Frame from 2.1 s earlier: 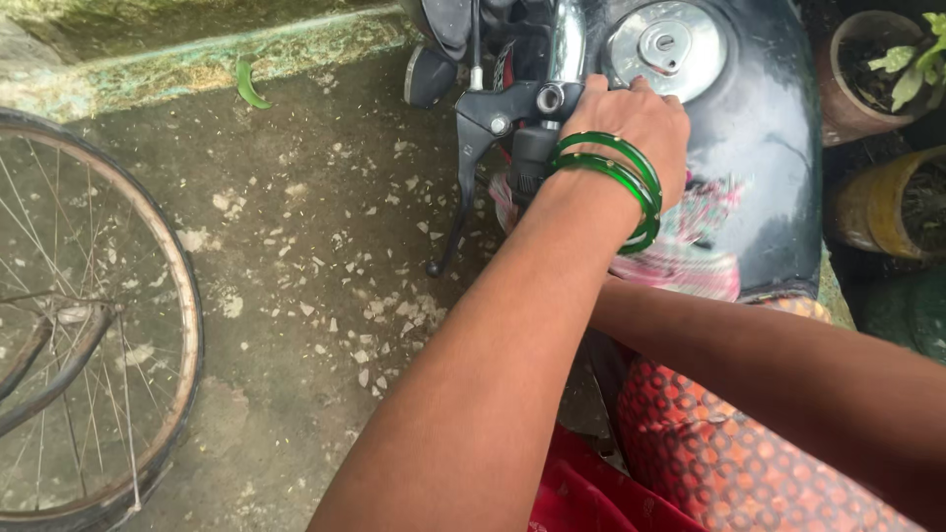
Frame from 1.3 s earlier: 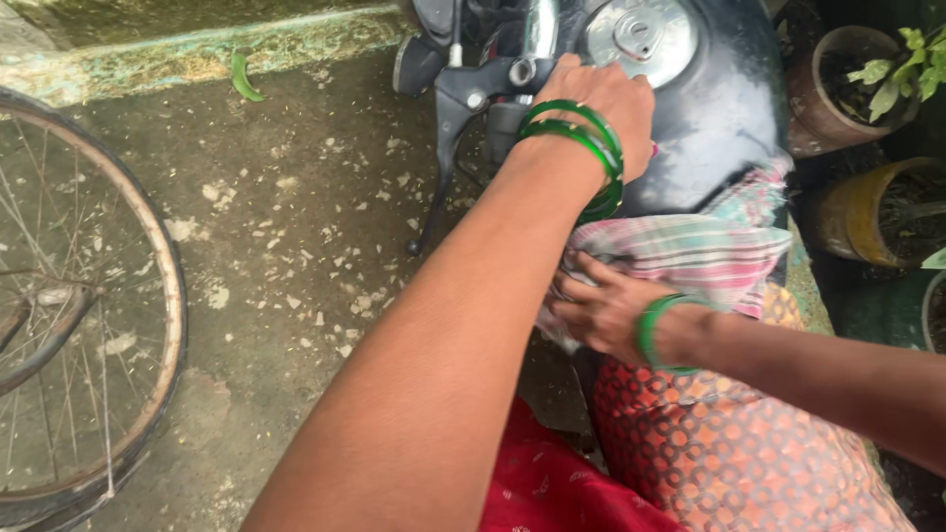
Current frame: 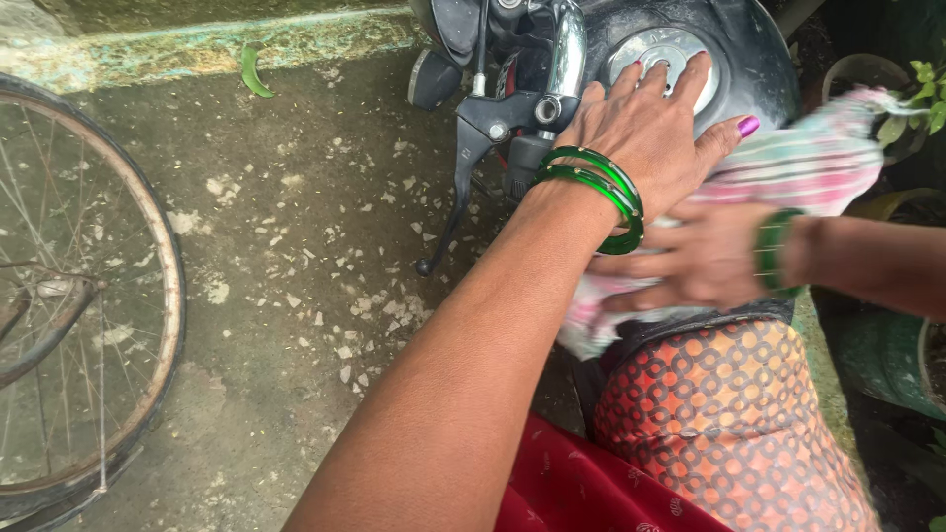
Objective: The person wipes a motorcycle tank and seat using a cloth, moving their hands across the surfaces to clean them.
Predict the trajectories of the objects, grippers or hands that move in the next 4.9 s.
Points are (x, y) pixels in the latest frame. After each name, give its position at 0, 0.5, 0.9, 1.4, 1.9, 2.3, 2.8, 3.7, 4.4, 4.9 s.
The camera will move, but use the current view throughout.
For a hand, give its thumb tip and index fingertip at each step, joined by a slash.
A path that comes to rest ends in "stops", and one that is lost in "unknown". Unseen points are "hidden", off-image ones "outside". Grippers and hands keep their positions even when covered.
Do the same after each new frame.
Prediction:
pink and green checked cloth: (732, 199) (714, 258) (778, 144) (782, 242) (750, 188) (726, 216) (738, 203) (746, 181) (763, 169) (764, 145)
left hand: (742, 132)/(701, 51) (741, 137)/(700, 59) (751, 126)/(699, 22) (742, 130)/(706, 17) (759, 135)/(710, 17) (737, 149)/(706, 24) (757, 149)/(711, 22) (730, 150)/(682, 44) (721, 63)/(685, 3) (708, 56)/(685, 6)
right hand: (682, 289)/(613, 304) (696, 344)/(636, 330) (719, 74)/(719, 39) (666, 211)/(664, 171) (716, 38)/(744, 40) (680, 187)/(705, 133) (729, 42)/(746, 60) (736, 62)/(753, 15) (759, 93)/(794, 41) (754, 64)/(761, 10)

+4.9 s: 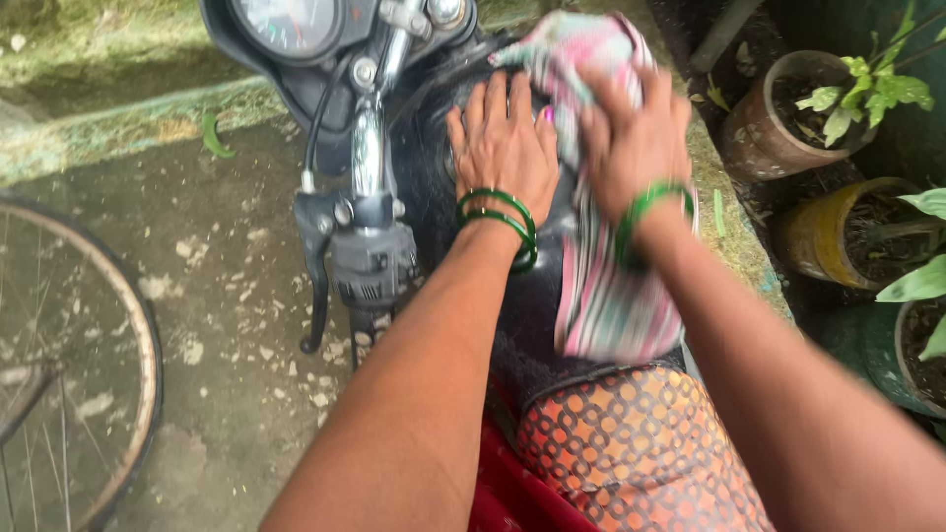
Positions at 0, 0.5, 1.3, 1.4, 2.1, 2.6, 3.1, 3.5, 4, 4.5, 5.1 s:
pink and green checked cloth: (613, 199) (610, 216) (607, 195) (610, 187) (604, 135) (615, 105) (640, 159) (625, 159) (624, 135) (632, 194) (643, 93)
left hand: (548, 119)/(520, 74) (550, 130)/(521, 83) (535, 119)/(520, 100) (536, 102)/(525, 81) (550, 99)/(531, 66) (624, 58)/(546, 33) (674, 59)/(589, 28) (670, 63)/(585, 29) (658, 46)/(585, 9) (642, 56)/(590, 50) (624, 85)/(597, 74)
right hand: (589, 124)/(583, 75) (595, 154)/(609, 106) (573, 180)/(593, 118) (576, 141)/(593, 82) (580, 121)/(581, 62) (586, 42)/(576, 14) (629, 101)/(621, 81) (599, 103)/(591, 89) (594, 68)/(583, 55) (608, 134)/(598, 136) (631, 66)/(639, 39)

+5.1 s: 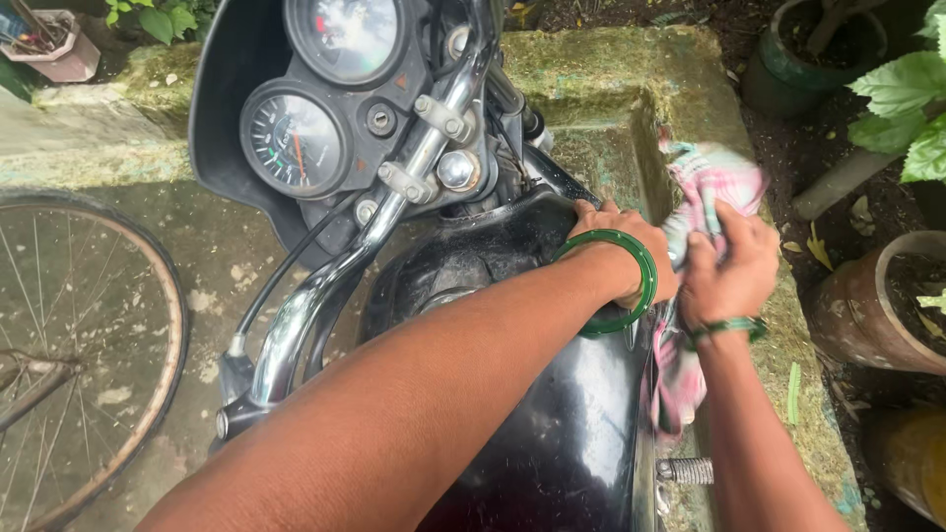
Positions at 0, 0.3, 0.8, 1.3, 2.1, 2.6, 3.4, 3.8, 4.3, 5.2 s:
pink and green checked cloth: (695, 273) (656, 220) (665, 216) (711, 278) (663, 281) (581, 180) (552, 163) (544, 175) (599, 216) (599, 203)
left hand: (661, 277)/(637, 248) (684, 258)/(653, 240) (686, 274)/(670, 239) (672, 288)/(657, 255) (700, 164)/(626, 106) (715, 164)/(630, 102) (722, 170)/(628, 94) (721, 176)/(632, 95) (717, 161)/(631, 85) (678, 197)/(599, 124)
right hand: (686, 241)/(701, 215) (617, 258)/(655, 229) (641, 238)/(672, 213) (662, 249)/(681, 224) (637, 206)/(617, 195) (601, 177)/(593, 170) (599, 167)/(593, 154) (603, 177)/(595, 162) (606, 173)/(596, 161) (659, 200)/(615, 186)

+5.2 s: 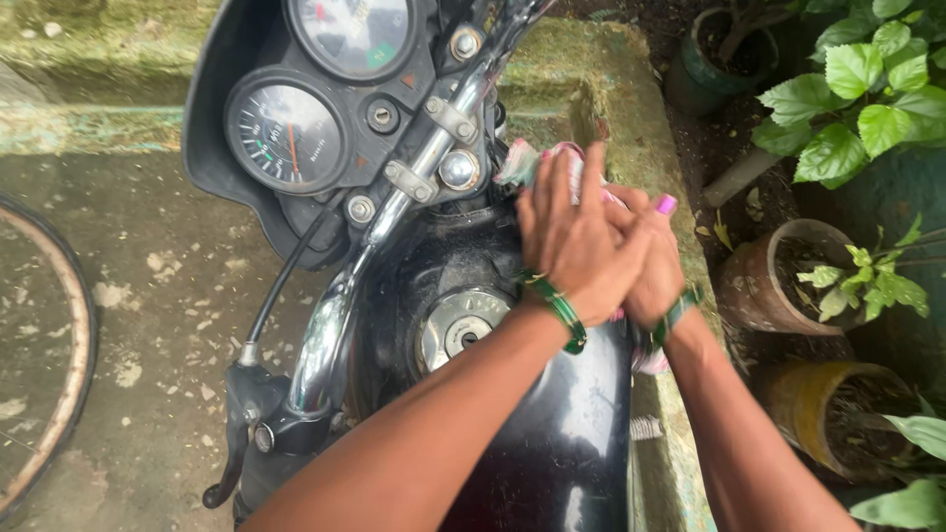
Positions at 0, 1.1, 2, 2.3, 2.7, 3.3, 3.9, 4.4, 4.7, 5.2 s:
pink and green checked cloth: (584, 207) (572, 225) (599, 303) (597, 320) (611, 358) (606, 347) (615, 342) (620, 467) (634, 395) outside
left hand: (664, 206)/(591, 136) (606, 252)/(530, 169) (601, 250)/(531, 161) (620, 282)/(565, 171) (629, 295)/(578, 183) (623, 285)/(563, 172) (610, 273)/(576, 190) (588, 291)/(577, 226) (608, 303)/(585, 224) (634, 335)/(609, 257)
right hand: (639, 206)/(598, 192) (576, 227)/(558, 206) (564, 230)/(560, 204) (587, 231)/(581, 200) (611, 270)/(607, 237) (568, 280)/(559, 242) (629, 261)/(629, 237) (644, 373)/(645, 366) (643, 309)/(636, 296) (650, 482)/(642, 478)

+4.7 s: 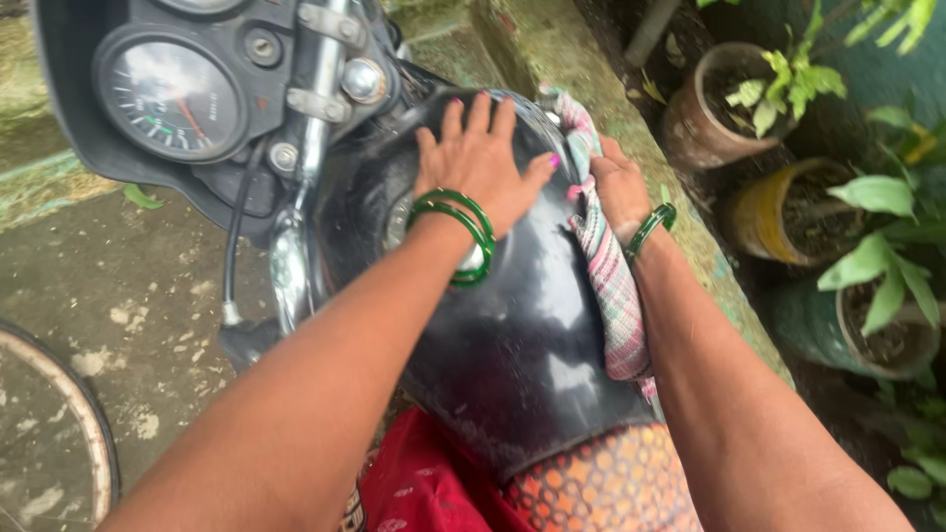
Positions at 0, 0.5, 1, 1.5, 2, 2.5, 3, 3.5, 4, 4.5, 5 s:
pink and green checked cloth: (606, 251) (641, 402) (639, 407) (625, 353) (590, 310) (597, 391) (599, 335) (543, 311) (511, 231) (510, 194) (509, 201)
left hand: (548, 162)/(504, 96) (582, 184)/(537, 121) (620, 261)/(593, 192) (641, 239)/(608, 163) (645, 228)/(609, 136) (633, 198)/(602, 131) (632, 202)/(604, 128) (450, 240)/(437, 168) (355, 259)/(294, 204) (339, 191)/(258, 181) (315, 178)/(298, 193)
right hand: (591, 170)/(581, 162) (645, 323)/(638, 324) (643, 326)/(639, 335) (618, 308)/(632, 277) (603, 230)/(613, 201) (539, 390)/(582, 340) (610, 251)/(623, 225) (485, 321)/(476, 272) (454, 231)/(432, 186) (404, 151)/(403, 126) (380, 245)/(362, 212)

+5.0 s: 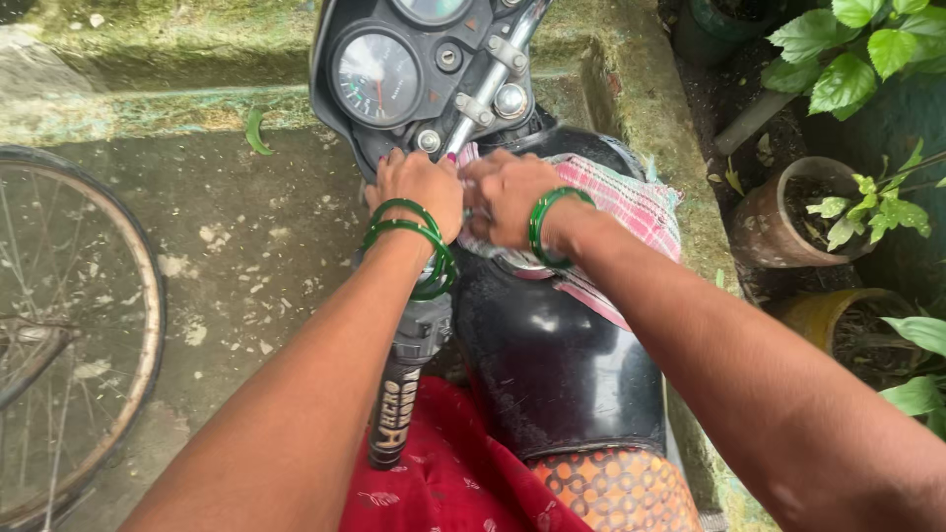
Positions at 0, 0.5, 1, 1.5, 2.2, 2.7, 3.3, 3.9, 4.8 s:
pink and green checked cloth: (591, 222) (592, 233) (588, 252) (582, 232) (588, 220) (612, 273) (597, 232) (578, 287) (567, 344)
left hand: (448, 158)/(425, 167) (442, 143)/(438, 173) (440, 145)/(432, 172) (441, 145)/(427, 165) (455, 164)/(431, 146) (458, 165)/(430, 143) (453, 160)/(431, 152) (462, 155)/(435, 158) (466, 202)/(406, 171)
right hand: (475, 226)/(468, 197) (469, 207)/(470, 187) (479, 273)/(464, 249) (503, 188)/(490, 172) (541, 153)/(534, 124) (572, 263)/(592, 196) (555, 176)/(551, 135) (499, 269)/(479, 225) (478, 375)/(447, 346)

